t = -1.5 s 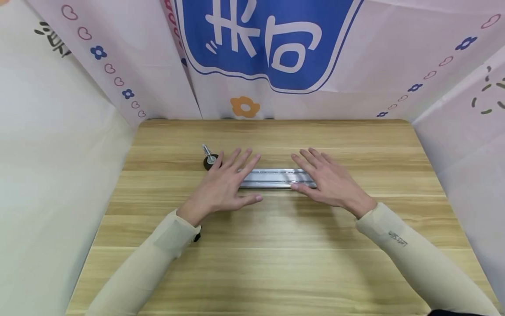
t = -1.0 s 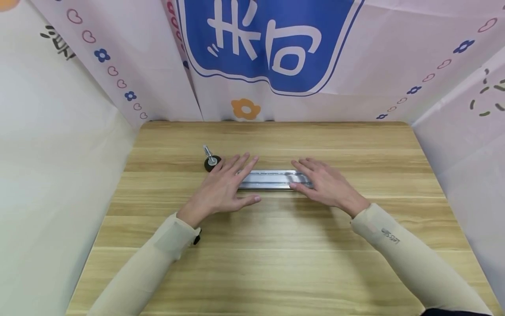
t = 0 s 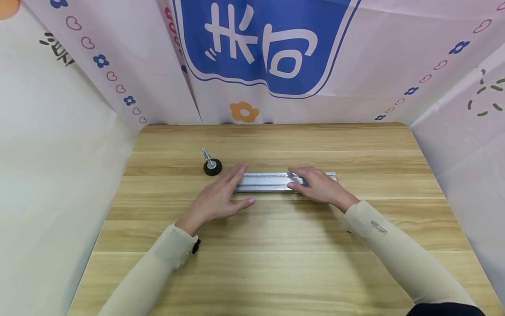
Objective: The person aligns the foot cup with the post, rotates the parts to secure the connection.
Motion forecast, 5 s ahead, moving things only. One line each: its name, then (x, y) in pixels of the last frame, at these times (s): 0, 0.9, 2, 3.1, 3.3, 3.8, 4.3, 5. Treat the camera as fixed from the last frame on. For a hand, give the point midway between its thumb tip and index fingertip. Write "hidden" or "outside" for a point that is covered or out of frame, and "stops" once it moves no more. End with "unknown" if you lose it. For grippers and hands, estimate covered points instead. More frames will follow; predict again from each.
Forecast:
left hand: (244, 181) (235, 178) (227, 175) (223, 177) (223, 177) (221, 177) (220, 175) (219, 171)
right hand: (281, 176) (280, 179) (281, 182) (279, 187) (279, 188) (278, 182) stops

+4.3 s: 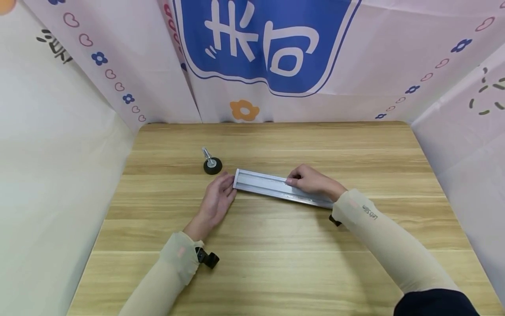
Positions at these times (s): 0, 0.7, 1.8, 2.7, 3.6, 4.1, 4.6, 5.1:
silver aluminium post: (286, 189) (284, 188) (284, 184) (282, 180) (278, 177) (277, 174) (276, 169) (276, 168)
left hand: (220, 174) (219, 170) (225, 169) (227, 159) (226, 146) (232, 136) (237, 129) (239, 126)

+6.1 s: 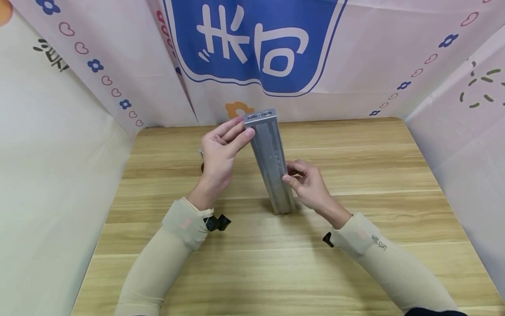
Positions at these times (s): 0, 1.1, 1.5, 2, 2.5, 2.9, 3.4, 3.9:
silver aluminium post: (273, 165) (280, 170) stops
left hand: (241, 124) (256, 132) (261, 134) (262, 140) (263, 147) stops
right hand: (275, 173) (279, 179) (280, 179) (279, 180) (279, 181) (279, 182) (282, 181) (294, 149)

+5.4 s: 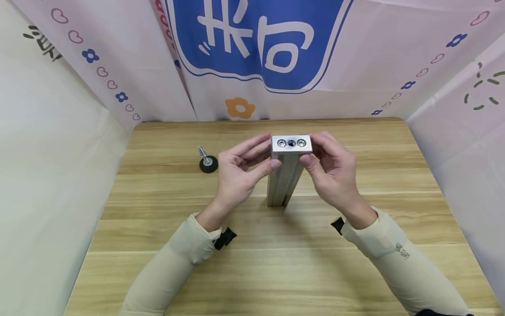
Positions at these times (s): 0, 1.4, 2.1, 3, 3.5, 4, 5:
left hand: (265, 150) (222, 160) (202, 165) (197, 160) (203, 161) (204, 163) (205, 165)

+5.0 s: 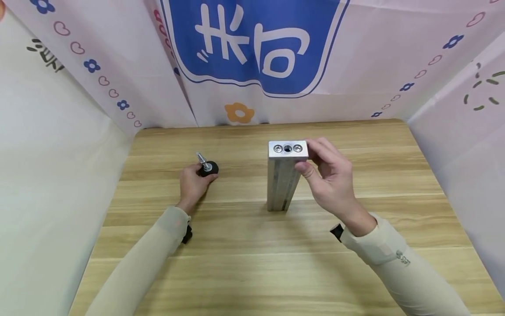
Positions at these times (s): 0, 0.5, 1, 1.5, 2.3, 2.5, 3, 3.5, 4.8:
black foot cup with threaded bolt: (206, 166) (207, 166) (209, 166) (213, 165) (216, 164) (218, 164) (224, 163) (227, 163) (235, 162)
left hand: (205, 169) (206, 170) (208, 170) (211, 169) (213, 168) (213, 167) (220, 166) (223, 167) (232, 166)

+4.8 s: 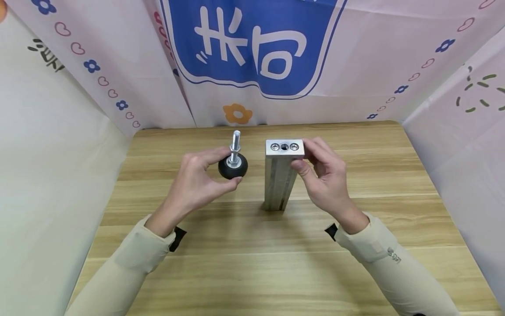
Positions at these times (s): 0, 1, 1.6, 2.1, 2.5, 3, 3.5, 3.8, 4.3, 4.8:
left hand: (230, 165) (234, 165) (233, 168) (233, 167) (231, 166) (227, 165) (224, 163) (222, 159) (219, 156) (216, 151)

